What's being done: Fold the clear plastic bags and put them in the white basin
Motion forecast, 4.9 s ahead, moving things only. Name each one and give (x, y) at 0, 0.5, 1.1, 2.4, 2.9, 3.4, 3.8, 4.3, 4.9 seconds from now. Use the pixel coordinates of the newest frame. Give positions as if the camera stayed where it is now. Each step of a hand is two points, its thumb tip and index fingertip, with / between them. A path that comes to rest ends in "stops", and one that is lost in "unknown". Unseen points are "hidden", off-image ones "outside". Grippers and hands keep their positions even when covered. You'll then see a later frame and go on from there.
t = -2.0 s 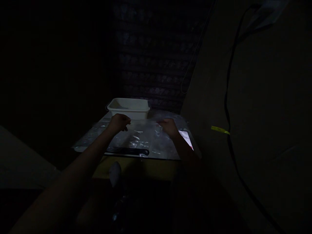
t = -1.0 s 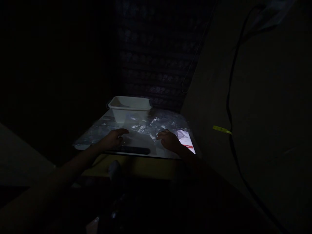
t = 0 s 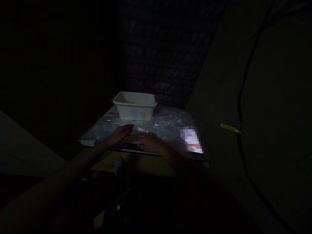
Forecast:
left hand: (134, 129)/(135, 127) (136, 124)/(138, 125) (135, 124)/(135, 125) (142, 124)/(141, 123) (139, 123)/(142, 122) (137, 153)/(138, 140) (136, 158)/(138, 144) unknown
right hand: (138, 146)/(135, 142) (137, 144)/(134, 141) (133, 151)/(130, 144) (137, 165)/(132, 153) (142, 153)/(139, 151) (146, 141)/(144, 139) (142, 145)/(140, 140) (142, 146)/(139, 139) (151, 133)/(149, 127)

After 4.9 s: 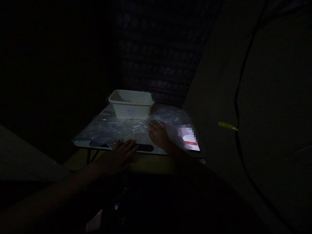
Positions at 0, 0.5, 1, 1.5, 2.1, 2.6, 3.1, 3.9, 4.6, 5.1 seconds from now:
left hand: (132, 164)/(139, 148) (126, 167)/(139, 152) (126, 159)/(140, 149) (125, 159)/(138, 150) (130, 153)/(138, 150) (128, 158)/(136, 157) unknown
right hand: (149, 132)/(147, 125) (138, 144)/(139, 134) (140, 144)/(140, 135) (141, 143)/(139, 134) (139, 144)/(134, 137) (137, 146)/(133, 137) unknown

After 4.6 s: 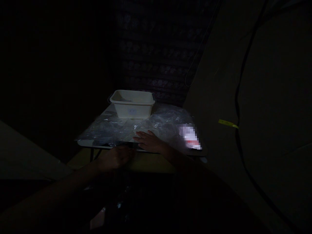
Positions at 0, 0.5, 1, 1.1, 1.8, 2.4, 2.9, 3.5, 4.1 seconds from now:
clear plastic bag: (143, 141) (142, 142) (143, 141) (145, 141) (150, 140) stops
left hand: (129, 159)/(135, 158) (128, 164)/(133, 162) (130, 163)/(135, 161) (130, 163)/(137, 158) (156, 144)/(157, 136) (162, 150)/(159, 139) (162, 149)/(160, 139) (145, 135)/(143, 129) (137, 129)/(138, 125)

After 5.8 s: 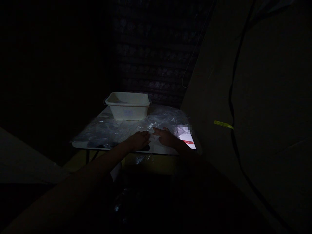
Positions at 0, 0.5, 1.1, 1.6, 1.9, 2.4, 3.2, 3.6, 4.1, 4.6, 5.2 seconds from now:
clear plastic bag: (145, 141) (145, 141) (145, 141) (145, 142) (145, 141) (145, 141) (142, 144) (143, 148) (144, 149) (141, 149) (140, 142)
left hand: (150, 142)/(151, 136) (152, 142)/(151, 139) (152, 143)/(152, 138) (152, 142)/(152, 138) (150, 142)/(152, 136) (121, 167)/(133, 147) (127, 155)/(135, 153) (128, 154)/(134, 148) (129, 154)/(134, 151) (127, 151)/(130, 150) (129, 144)/(130, 145)
right hand: (161, 139)/(152, 129) (160, 140)/(150, 130) (160, 141)/(151, 135) (162, 145)/(153, 141) (161, 145)/(152, 141) (163, 150)/(154, 139) (154, 154)/(150, 144) (152, 150)/(149, 152) (153, 150)/(150, 150) (152, 149)/(150, 149) (152, 145)/(149, 143)

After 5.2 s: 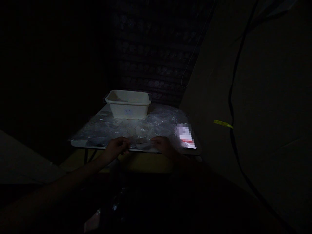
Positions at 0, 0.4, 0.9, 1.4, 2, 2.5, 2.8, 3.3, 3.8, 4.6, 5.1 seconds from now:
left hand: (130, 143)/(130, 144) (131, 140)/(129, 141) (132, 142)/(130, 137) (130, 142)/(130, 137) (129, 141)/(128, 135) (132, 153)/(139, 142) (134, 155)/(139, 144) (132, 154)/(137, 143) (133, 151)/(139, 145) (129, 153)/(136, 151) (130, 152)/(138, 150)
right hand: (153, 144)/(149, 142) (152, 141)/(152, 134) (153, 136)/(153, 134) (155, 142)/(155, 135) (154, 142)/(155, 136) (157, 140)/(156, 136) (149, 146)/(146, 138) (149, 156)/(149, 142) (151, 157)/(149, 142) stops

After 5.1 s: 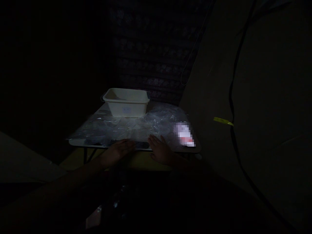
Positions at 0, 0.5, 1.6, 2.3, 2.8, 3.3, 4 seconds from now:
clear plastic bag: (140, 138) (140, 137) (146, 129) stops
left hand: (128, 151)/(136, 148) (130, 149)/(137, 145) (141, 128)/(141, 128) (138, 127)/(139, 128) (138, 128)/(137, 129) (136, 129)/(137, 128) (136, 130)/(141, 126)
right hand: (151, 155)/(147, 140) (148, 154)/(147, 138) (156, 129)/(154, 128) (155, 128)/(158, 130) (155, 128)/(156, 130) (157, 128)/(159, 129) (159, 126)/(157, 124)

